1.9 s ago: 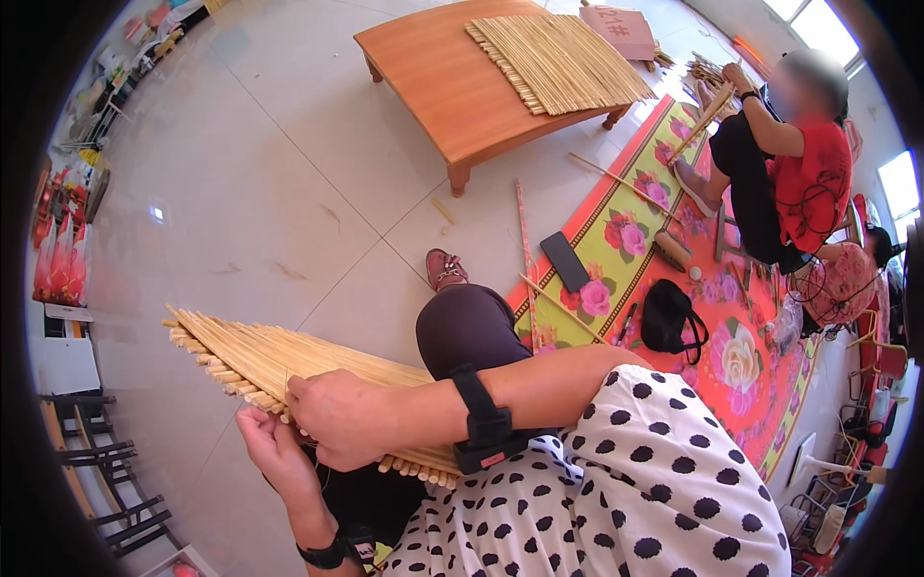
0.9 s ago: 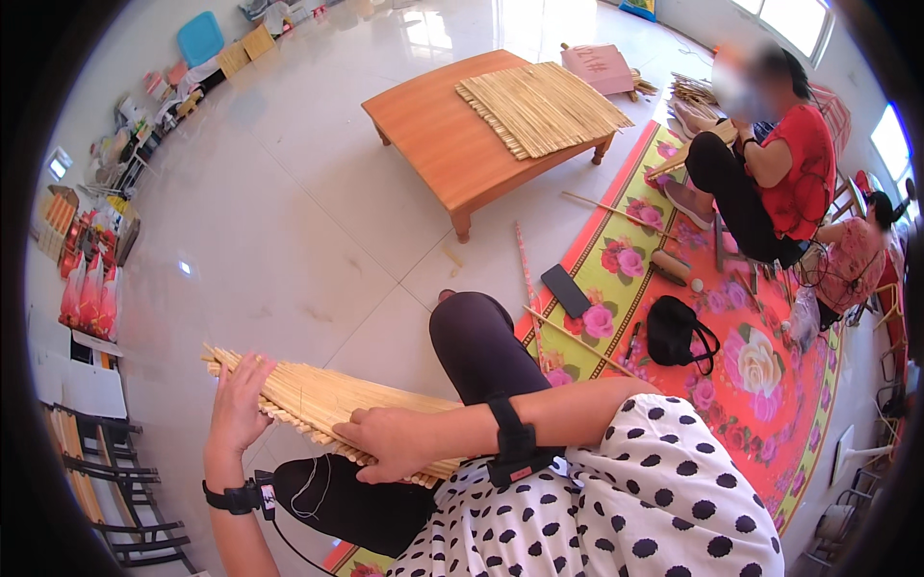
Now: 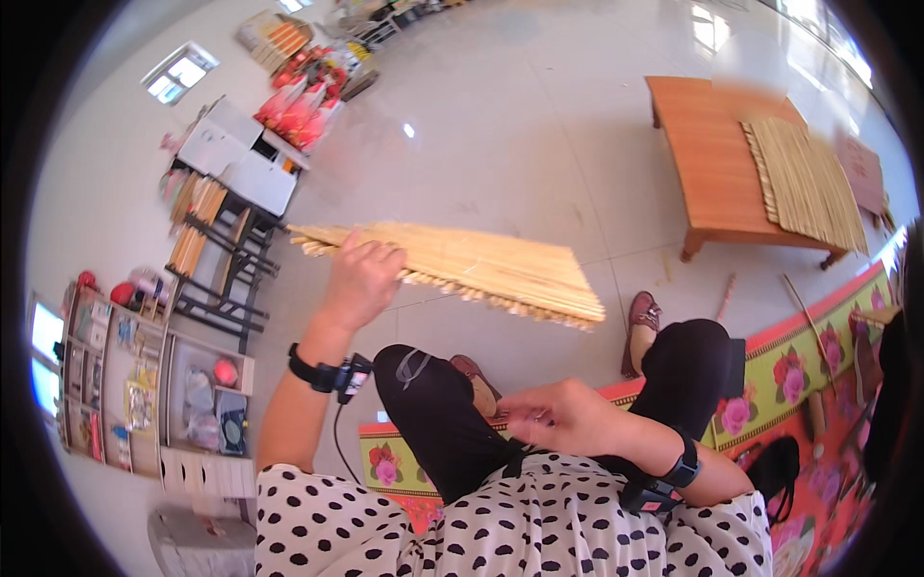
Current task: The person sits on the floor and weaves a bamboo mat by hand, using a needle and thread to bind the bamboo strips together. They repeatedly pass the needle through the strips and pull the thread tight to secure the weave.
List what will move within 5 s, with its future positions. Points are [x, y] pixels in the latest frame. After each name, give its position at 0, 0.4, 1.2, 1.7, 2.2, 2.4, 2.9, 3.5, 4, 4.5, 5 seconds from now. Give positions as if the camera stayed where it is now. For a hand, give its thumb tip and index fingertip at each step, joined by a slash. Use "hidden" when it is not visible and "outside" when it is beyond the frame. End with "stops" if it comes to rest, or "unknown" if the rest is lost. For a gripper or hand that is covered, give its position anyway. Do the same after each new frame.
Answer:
woven bamboo stick mat: [462, 267] [508, 263] [604, 282] [588, 299] [586, 299] [587, 305] [578, 297] [575, 296] [569, 297] [568, 284] [558, 243]
needle with white thread: [411, 366] [512, 253] hidden hidden hidden hidden [549, 361] [540, 346] [520, 326] [501, 308] [485, 292]
left hand: [390, 276]/[396, 261] [416, 308]/[429, 283] [531, 414]/[529, 360] [549, 442]/[552, 396] [540, 450]/[549, 413] [500, 412]/[499, 368] [521, 370]/[530, 323] [507, 380]/[514, 333] [501, 386]/[510, 343] [554, 428]/[547, 351] [512, 362]/[505, 314]
right hand: [511, 432]/[501, 406] [565, 331]/[544, 314] [659, 322]/[658, 307] [671, 310]/[668, 293] [646, 328]/[641, 306] [631, 341]/[636, 324] [641, 346]/[652, 323] [639, 313]/[645, 292] [640, 281]/[650, 266] [626, 258]/[636, 253] [573, 257]/[576, 247]

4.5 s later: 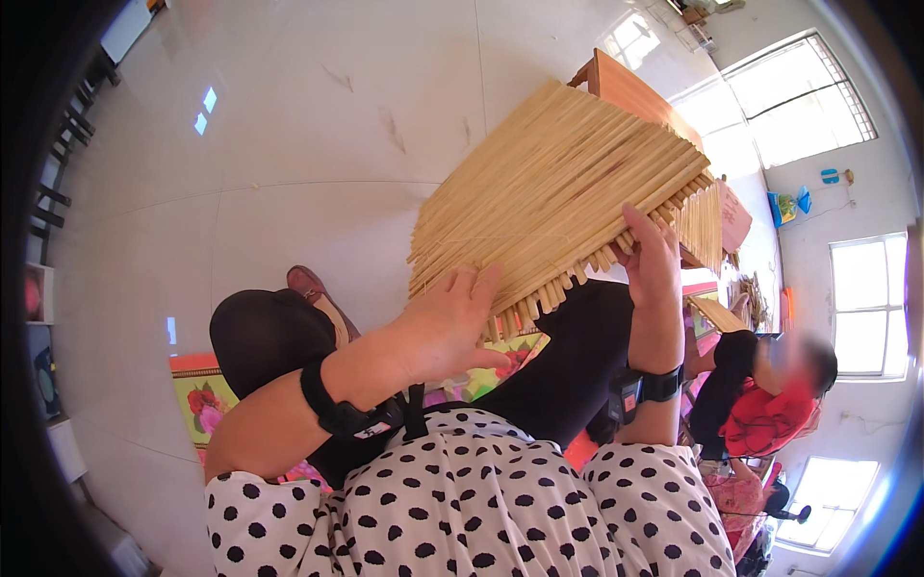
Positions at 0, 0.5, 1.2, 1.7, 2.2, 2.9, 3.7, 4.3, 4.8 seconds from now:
woven bamboo stick mat: [549, 202] [550, 153] [487, 128] [448, 112] [434, 116] [454, 113] [500, 148] [384, 137] [369, 135]
needle with white thread: [460, 205] [436, 176] hidden hidden hidden hidden hidden hidden hidden
left hand: [497, 361]/[493, 268] [449, 275]/[454, 211] [377, 202]/[382, 163] [355, 188]/[357, 154] [352, 209]/[346, 173] [380, 274]/[362, 231] [385, 318]/[371, 273] [328, 314]/[312, 270] [328, 320]/[312, 274]
right hand: [628, 205]/[622, 201] [596, 184]/[575, 169] [523, 219]/[510, 200] [536, 240]/[525, 215] [555, 250]/[550, 222] [527, 178]/[556, 133] [513, 209]/[537, 168] [459, 270]/[482, 206] [492, 298]/[500, 236]

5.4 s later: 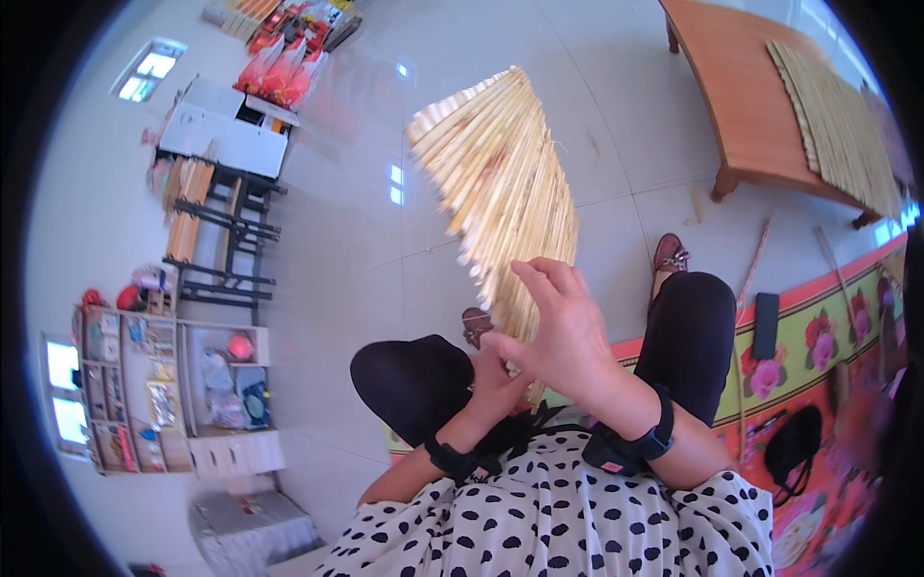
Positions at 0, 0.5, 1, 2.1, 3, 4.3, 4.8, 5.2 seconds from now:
woven bamboo stick mat: [508, 209] [563, 191] [583, 202] [584, 245] [507, 229] [544, 212] [542, 207] [550, 225]
needle with white thread: hidden [564, 295] hidden [564, 320] [533, 322] [459, 337] [531, 342] [502, 336]
left hand: [540, 370]/[518, 330] [620, 351]/[575, 285] [631, 343]/[611, 296] [606, 383]/[597, 329] [542, 316]/[527, 335] [463, 347]/[455, 342] [519, 355]/[528, 345] [479, 355]/[478, 343]
right hand: [499, 336]/[523, 266] [583, 321]/[609, 267] [590, 305]/[612, 285] [630, 318]/[656, 306] [551, 326]/[571, 326] [594, 329]/[621, 332] [591, 334]/[618, 336] [589, 330]/[617, 315]

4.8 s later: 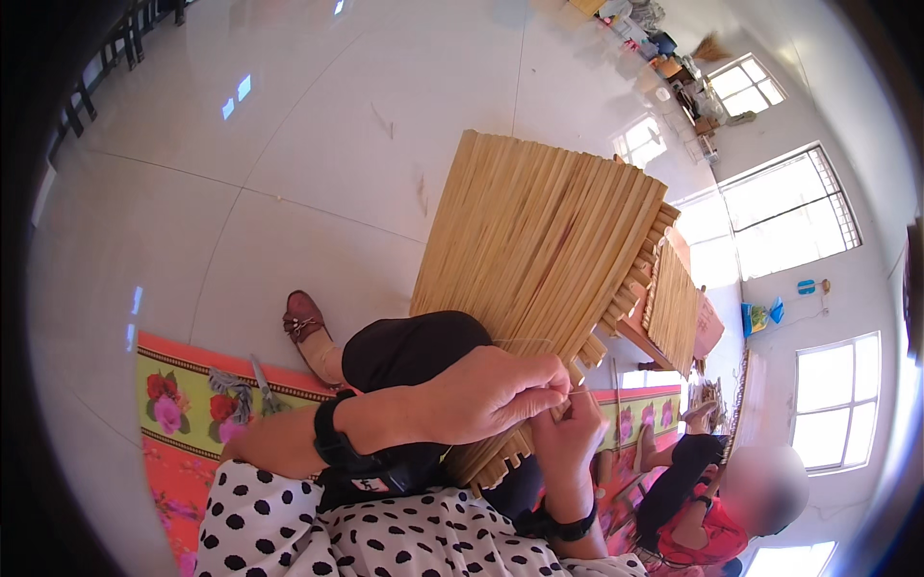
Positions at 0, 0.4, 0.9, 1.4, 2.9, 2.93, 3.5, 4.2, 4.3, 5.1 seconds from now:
woven bamboo stick mat: [531, 267] [530, 285] [524, 288] [526, 292] [521, 260] [522, 260] [520, 260] [528, 262] stops
needle with white thread: [569, 392] [463, 371] [345, 302] [446, 367] [459, 321] [460, 320] [424, 326] [435, 322] stops
left hand: [555, 402]/[548, 393] [422, 382]/[422, 368] [246, 274]/[249, 241] [430, 406]/[440, 373] [467, 304]/[450, 319] [469, 302]/[450, 318] [455, 307]/[450, 314] [453, 316]/[446, 328] [455, 319]/[442, 331] [447, 312]/[440, 329]
right hand: [535, 389]/[556, 395] [531, 385]/[557, 379] [524, 385]/[564, 356] [498, 374]/[531, 351] [454, 352]/[473, 345] [456, 350]/[472, 345] [461, 349]/[469, 344] [466, 356]/[476, 349] stops

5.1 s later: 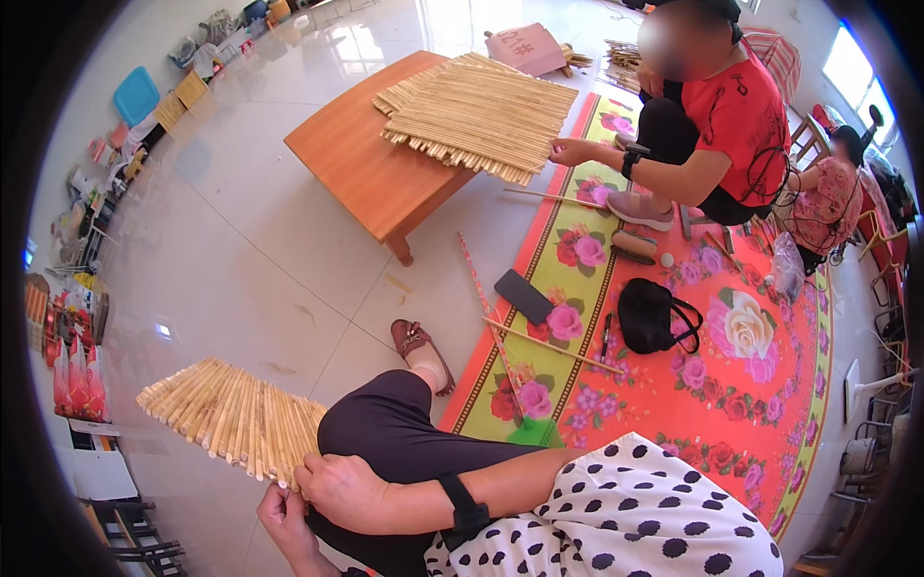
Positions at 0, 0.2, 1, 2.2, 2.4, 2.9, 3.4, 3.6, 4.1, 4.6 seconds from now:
woven bamboo stick mat: [251, 421] [252, 420] [252, 416] [257, 403] [261, 417] [257, 420] [257, 417] [255, 403] [271, 388] [267, 387]
needle with white thread: [284, 498] [285, 497] [292, 482] [316, 456] [312, 467] [306, 469] [298, 475] [278, 474] [260, 487] [248, 485]
left hand: [288, 485]/[296, 497] [289, 485]/[297, 494] [298, 475]/[301, 490] [330, 446]/[330, 455] [324, 453]/[323, 463] [319, 466]/[309, 481] [311, 471]/[309, 472] [276, 473]/[275, 462] [242, 474]/[250, 467] [226, 475]/[233, 464]
right hand: [313, 495]/[313, 481] [315, 496]/[312, 480] [322, 485]/[320, 473] [340, 452]/[340, 439] [333, 460]/[329, 448] [335, 467]/[334, 456] [328, 468]/[327, 457] [324, 464]/[322, 454] [336, 467]/[330, 453] [330, 473]/[322, 445]

